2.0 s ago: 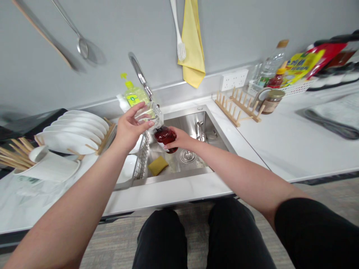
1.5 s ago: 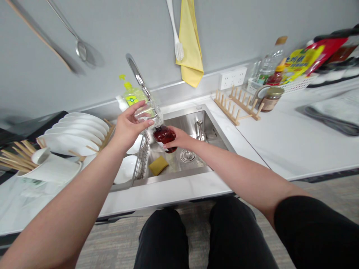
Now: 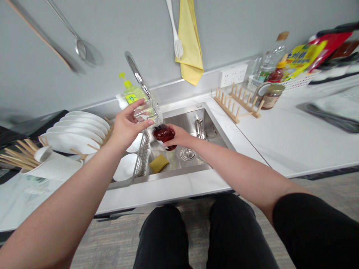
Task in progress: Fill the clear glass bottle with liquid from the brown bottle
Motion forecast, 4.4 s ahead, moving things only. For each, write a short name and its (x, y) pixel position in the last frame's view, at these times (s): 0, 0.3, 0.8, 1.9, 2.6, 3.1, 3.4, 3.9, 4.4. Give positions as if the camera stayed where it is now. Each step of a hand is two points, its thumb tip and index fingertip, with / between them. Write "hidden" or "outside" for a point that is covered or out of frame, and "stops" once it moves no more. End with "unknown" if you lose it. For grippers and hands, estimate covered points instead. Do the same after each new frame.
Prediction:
clear square glass bottle: (148, 113) (148, 113) (148, 113) (148, 113) (143, 117) (142, 120) (140, 122) (121, 145) (75, 213)
brown bottle: (165, 136) (165, 136) (165, 136) (165, 136) (166, 135) (166, 135) (166, 135) (167, 136) (174, 132)
left hand: (155, 123)/(144, 101) (155, 124)/(145, 102) (156, 123)/(146, 101) (155, 123)/(145, 101) (145, 120)/(138, 114) (146, 122)/(139, 116) (141, 121)/(139, 119) (105, 147)/(129, 145) (51, 233)/(85, 201)
right hand: (163, 147)/(161, 131) (163, 147)/(161, 131) (163, 147)/(160, 131) (163, 146)/(161, 131) (163, 145)/(161, 129) (163, 145)/(161, 129) (163, 145)/(161, 129) (164, 147)/(162, 130) (164, 147)/(169, 124)

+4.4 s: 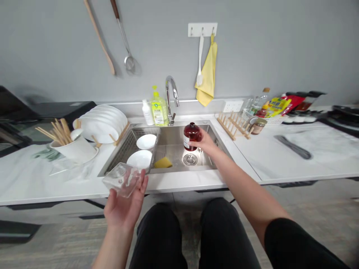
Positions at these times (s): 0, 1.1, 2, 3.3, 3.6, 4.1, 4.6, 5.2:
clear square glass bottle: (122, 179) (144, 206) (195, 211) (213, 250) outside outside outside outside
brown bottle: (192, 137) (263, 151) stops
white pump dispenser top: (57, 173) (57, 173) (79, 183) (176, 244) (192, 268) outside outside outside
left hand: (110, 188)/(126, 174) (141, 222)/(141, 199) (85, 185)/(78, 185) outside/(171, 264) outside outside outside outside
right hand: (187, 145)/(190, 130) (263, 155)/(282, 146) (192, 228)/(195, 199) outside/(211, 232) outside/(207, 252) outside outside outside

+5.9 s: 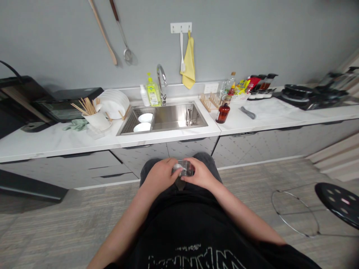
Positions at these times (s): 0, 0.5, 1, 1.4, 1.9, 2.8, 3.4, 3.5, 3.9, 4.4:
clear square glass bottle: (186, 169) (186, 169) (186, 168) (186, 169) (182, 163) (121, 126) (109, 125) (109, 125) (107, 126) (100, 127)
white pump dispenser top: (178, 167) (176, 167) (177, 166) (176, 168) (173, 160) (112, 125) (104, 124) (103, 124) (101, 125) (94, 125)
left hand: (178, 171)/(181, 165) (177, 170)/(182, 158) (178, 169)/(181, 166) (177, 170)/(180, 168) (174, 163)/(176, 160) (126, 130)/(112, 127) (117, 128)/(103, 128) (116, 128)/(102, 128) (113, 129)/(99, 128) (143, 128)/(140, 136)
right hand: (183, 178)/(182, 162) (183, 178)/(182, 163) (182, 177)/(182, 162) (181, 180)/(182, 164) (177, 173)/(178, 158) (180, 124)/(181, 122) (181, 124)/(182, 125) (181, 124)/(182, 125) (182, 124)/(182, 125) (182, 123)/(188, 127)

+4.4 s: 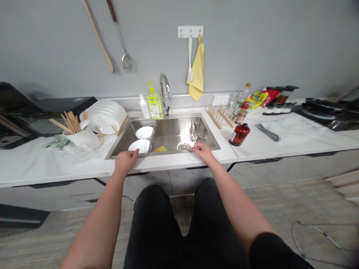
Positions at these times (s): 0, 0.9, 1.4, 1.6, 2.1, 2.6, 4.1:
clear square glass bottle: (82, 153) (82, 153) (91, 159) (94, 161) (105, 168) (186, 188) (186, 196)
white pump dispenser top: (73, 152) (73, 152) (80, 158) (83, 160) (91, 167) (183, 183) (180, 197)
left hand: (139, 150)/(135, 159) (102, 155)/(96, 157) unknown
right hand: (189, 148)/(196, 151) (189, 150)/(201, 152) (189, 147)/(202, 151) (189, 147)/(202, 151) (190, 152)/(201, 159) (185, 200)/(185, 170) (180, 213)/(182, 188)

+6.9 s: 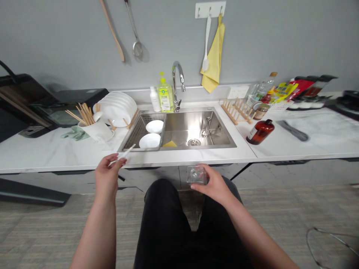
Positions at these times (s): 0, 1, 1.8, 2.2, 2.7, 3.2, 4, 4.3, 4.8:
clear square glass bottle: (196, 175) (205, 172) (229, 171) (272, 169) (283, 167) (230, 145) (201, 133) stops
brown bottle: (260, 132) (260, 132) (260, 132) (262, 131) (256, 133) (202, 132) (181, 129) (183, 129) (185, 130)
white pump dispenser top: (119, 158) (105, 149) hidden hidden hidden hidden hidden hidden hidden
left hand: (125, 158)/(118, 156) (115, 152)/(116, 150) (218, 145)/(216, 120) (265, 140)/(256, 118) (265, 139)/(258, 124) (210, 138)/(203, 121) (187, 134)/(182, 121) (187, 134)/(183, 121) (187, 134)/(187, 122)
right hand: (192, 185)/(195, 169) (200, 181)/(204, 166) (223, 179)/(228, 163) (264, 176)/(270, 163) (272, 172)/(279, 162) (224, 153)/(228, 141) (196, 137)/(200, 131) (195, 138)/(199, 131) (195, 140)/(198, 129)

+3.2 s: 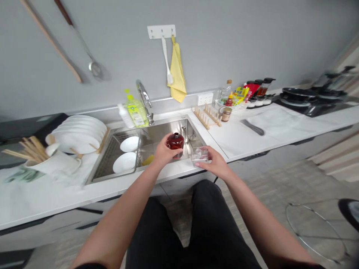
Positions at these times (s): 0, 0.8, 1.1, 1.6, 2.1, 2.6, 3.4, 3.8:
clear square glass bottle: (200, 155) (176, 145) stops
brown bottle: (175, 144) (156, 144) (158, 143) stops
left hand: (183, 150)/(174, 134) (162, 148)/(155, 136) (163, 147)/(157, 135) (163, 148)/(160, 136) (163, 148)/(161, 137) (161, 148)/(162, 137) stops
right hand: (195, 164)/(199, 151) (172, 150)/(175, 142) (171, 151)/(174, 142) (171, 152)/(174, 140) stops

